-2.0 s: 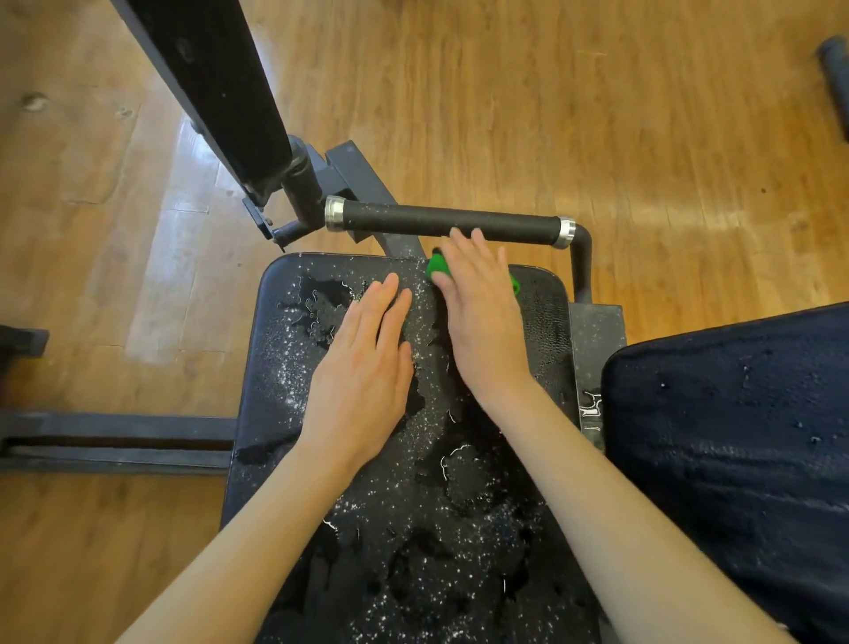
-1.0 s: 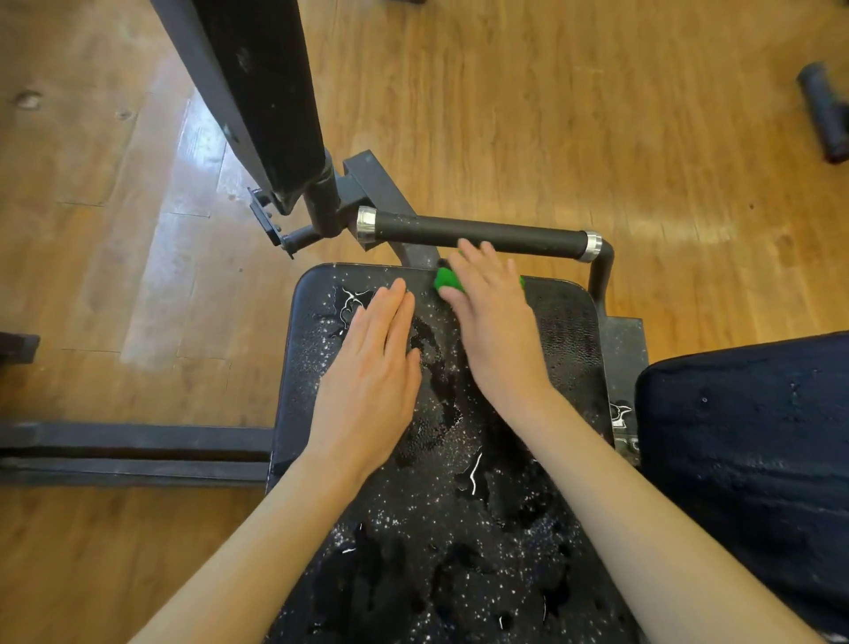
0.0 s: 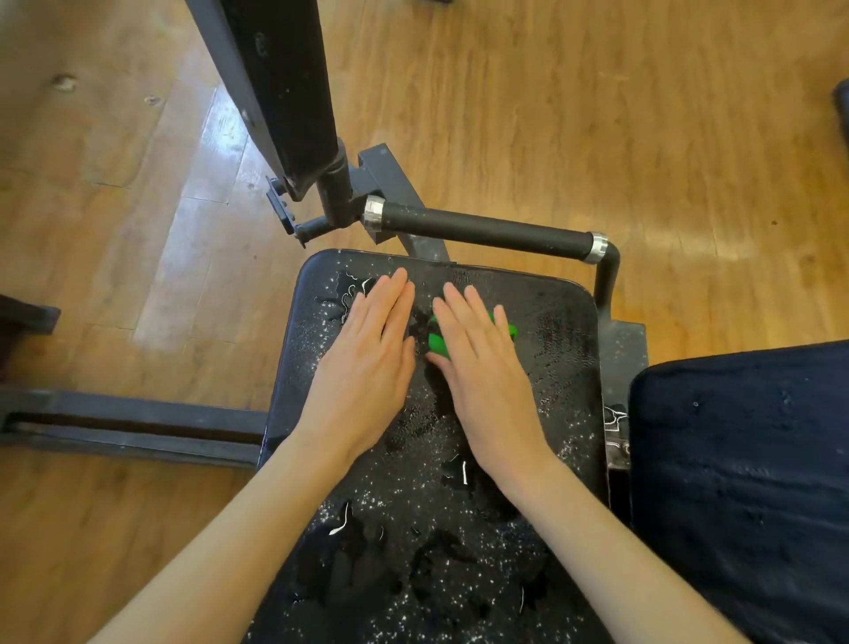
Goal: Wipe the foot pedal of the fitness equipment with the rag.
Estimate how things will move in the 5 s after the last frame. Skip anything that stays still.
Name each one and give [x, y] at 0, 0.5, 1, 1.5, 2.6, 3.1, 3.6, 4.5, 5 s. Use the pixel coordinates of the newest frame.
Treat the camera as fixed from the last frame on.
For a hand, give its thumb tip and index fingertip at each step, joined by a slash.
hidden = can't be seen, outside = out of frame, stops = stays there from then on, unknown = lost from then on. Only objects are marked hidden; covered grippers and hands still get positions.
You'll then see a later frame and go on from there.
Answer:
green rag: [450, 340] [428, 273] [447, 301] [419, 271] [378, 275] [376, 306] [353, 316] [324, 276] [338, 264]
left hand: [407, 333]/[402, 284] [400, 346]/[389, 297] [394, 356]/[384, 299] [381, 357]/[370, 298] [359, 364]/[348, 306] [342, 380]/[328, 320] [340, 393]/[327, 334] [331, 404]/[315, 350] [329, 423]/[307, 362]
right hand: [435, 357]/[443, 305] [416, 287]/[431, 246] [431, 313]/[448, 267] [399, 276]/[406, 234] [369, 288]/[376, 244] [366, 322]/[370, 270] [347, 329]/[351, 281] [317, 284]/[310, 241] [319, 265]/[330, 222]

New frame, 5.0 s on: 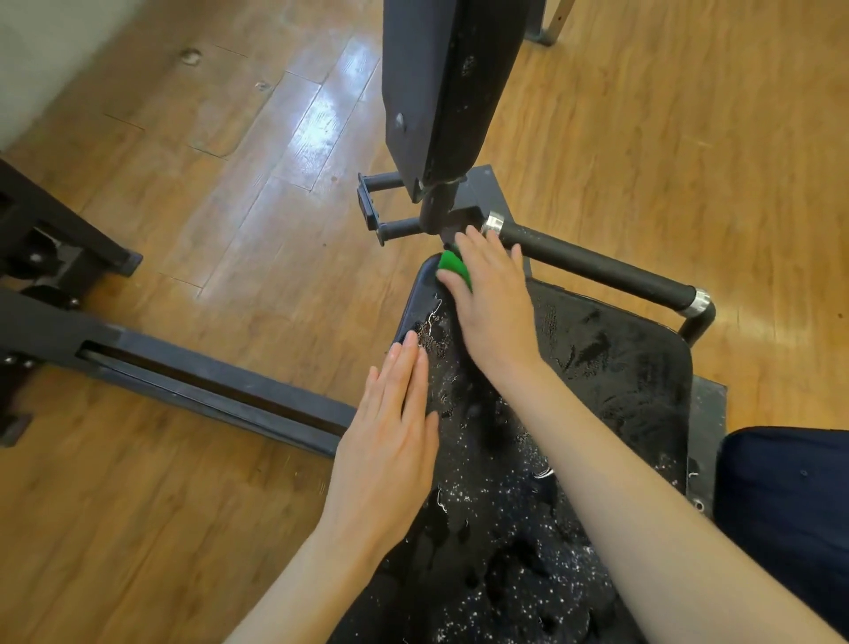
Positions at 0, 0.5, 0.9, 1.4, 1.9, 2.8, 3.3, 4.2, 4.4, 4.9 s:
green rag: [458, 268] [435, 299] [432, 342] [414, 292] [410, 322] [432, 385] [461, 324] [487, 362] [489, 365] [488, 350]
left hand: [428, 413]/[417, 352] [421, 421]/[410, 358] [423, 434]/[407, 368] [419, 450]/[400, 386] [417, 450]/[399, 388] [416, 459]/[404, 395] [425, 465]/[418, 400] [420, 468]/[425, 404] [419, 468]/[424, 404] [428, 462]/[432, 400]
right hand: [443, 265]/[458, 229] [422, 305]/[430, 261] [424, 348]/[426, 297] [406, 302]/[408, 265] [397, 331]/[397, 285] [422, 395]/[422, 349] [450, 333]/[466, 295] [481, 384]/[489, 332] [487, 380]/[495, 336] [482, 366]/[497, 326]

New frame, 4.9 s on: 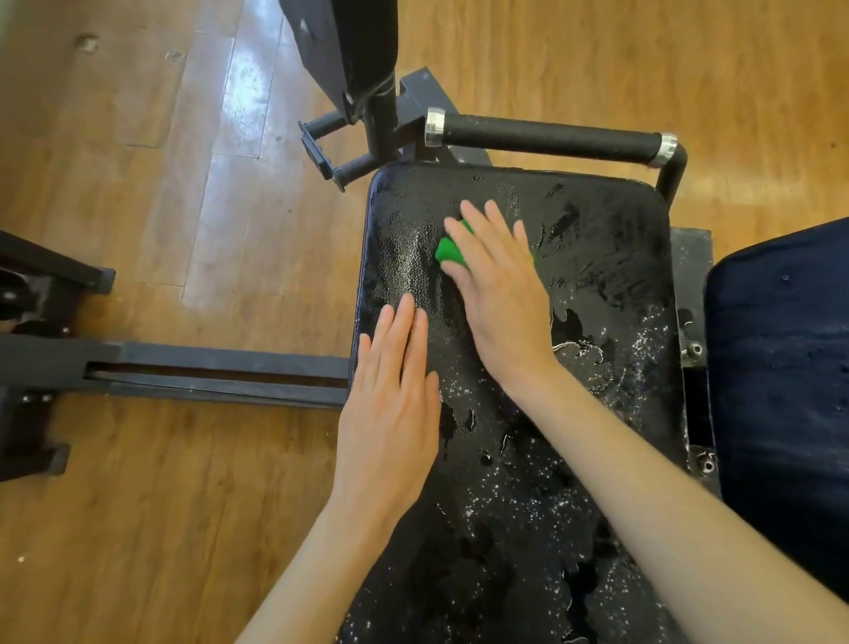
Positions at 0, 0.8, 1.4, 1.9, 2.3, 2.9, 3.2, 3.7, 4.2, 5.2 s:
green rag: [456, 248] [501, 265] [523, 307] [539, 250] [549, 253] [563, 316] [577, 333] [591, 300] [607, 279] [635, 378]
left hand: [422, 368]/[412, 310] [435, 370]/[423, 312] [433, 371]/[436, 317] [430, 376]/[440, 327] [433, 376]/[442, 328] [441, 378]/[444, 330] [462, 384]/[468, 331] [495, 389]/[492, 337] stops
right hand: [454, 266]/[460, 223] [494, 276]/[508, 230] [519, 313]/[523, 267] [531, 261]/[536, 217] [544, 266]/[553, 222] [556, 325]/[565, 280] [566, 344]/[581, 293] [593, 314]/[598, 265] [613, 305]/[618, 246] [623, 378]/[637, 332]

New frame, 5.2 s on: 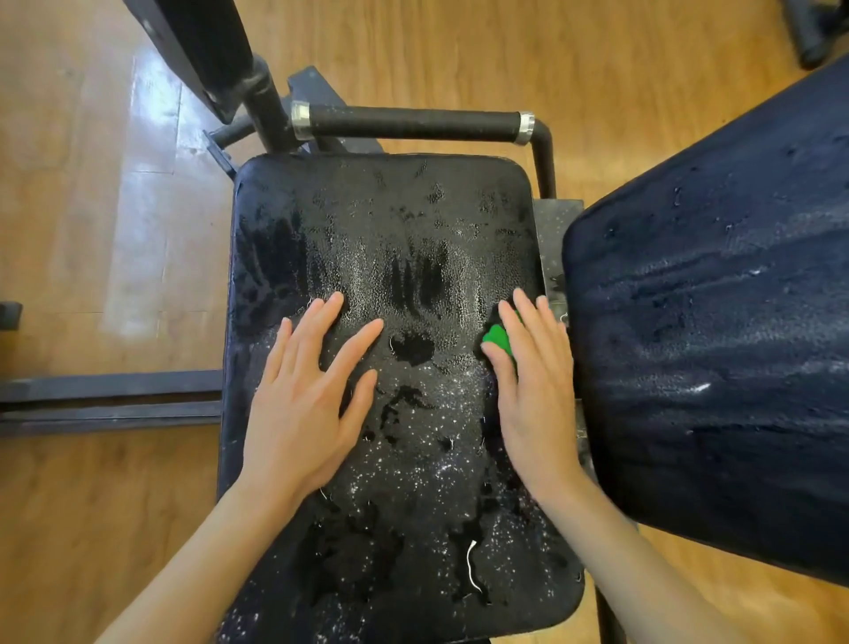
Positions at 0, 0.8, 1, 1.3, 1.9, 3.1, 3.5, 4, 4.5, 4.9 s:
green rag: [503, 340] [480, 318] [486, 360] [454, 303] [420, 363] [360, 300] [345, 295] [337, 319] [332, 362] [314, 361]
left hand: [367, 364]/[369, 316] [365, 365]/[367, 316] [365, 366]/[367, 317] [364, 367]/[366, 318] [362, 364]/[364, 317] [308, 396]/[303, 341] [307, 395]/[303, 340] [308, 397]/[301, 341] [301, 404]/[287, 350] [297, 448]/[273, 399]
right hand: [489, 341]/[504, 298] [469, 328]/[468, 287] [458, 375]/[459, 326] [443, 313]/[447, 271] [414, 383]/[407, 337] [357, 318]/[351, 277] [338, 310]/[334, 270] [332, 338]/[330, 298] [329, 389]/[314, 346] [312, 380]/[298, 338]

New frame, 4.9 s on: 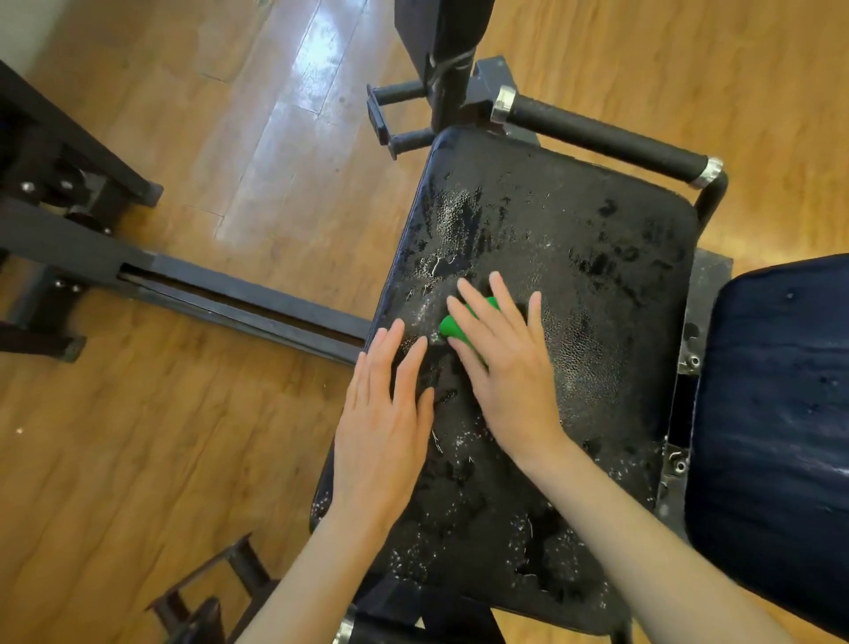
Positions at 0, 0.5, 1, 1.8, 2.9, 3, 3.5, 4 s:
green rag: [460, 320] [479, 244] [449, 269] [409, 336] [393, 318] [432, 351] [430, 274] [369, 386]
left hand: [423, 389]/[412, 340] [421, 388]/[412, 339] [420, 386]/[411, 339] [406, 409]/[388, 363] [404, 407]/[391, 365] [404, 408]/[391, 366] [398, 428]/[381, 378] [392, 472]/[366, 422]
right hand: [456, 335]/[451, 295] [470, 253]/[479, 215] [444, 283]/[446, 244] [410, 347]/[399, 309] [397, 331]/[380, 299] [432, 365]/[416, 328] [426, 278]/[422, 242] [365, 406]/[351, 371]

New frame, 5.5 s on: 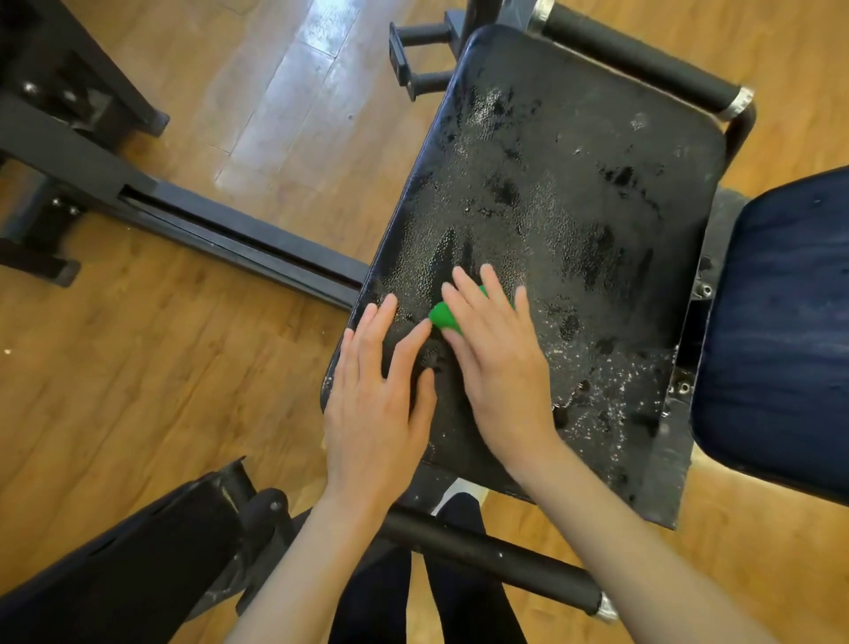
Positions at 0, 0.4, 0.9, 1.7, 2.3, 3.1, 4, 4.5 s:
green rag: [452, 312] [474, 304] [514, 259] [543, 261] [542, 337] [564, 326] [618, 339] [620, 389]
left hand: [419, 365]/[416, 319] [437, 381]/[436, 326] [437, 377]/[451, 332] [441, 373]/[450, 330] [459, 382]/[467, 340] [484, 402]/[480, 341] [501, 408]/[508, 358] [499, 409]/[507, 359]
right hand: [451, 329]/[450, 283] [477, 314]/[478, 272] [510, 267]/[520, 227] [543, 271]/[557, 229] [545, 354]/[545, 305] [568, 342]/[578, 299] [610, 363]/[635, 321] [607, 416]/[630, 369]

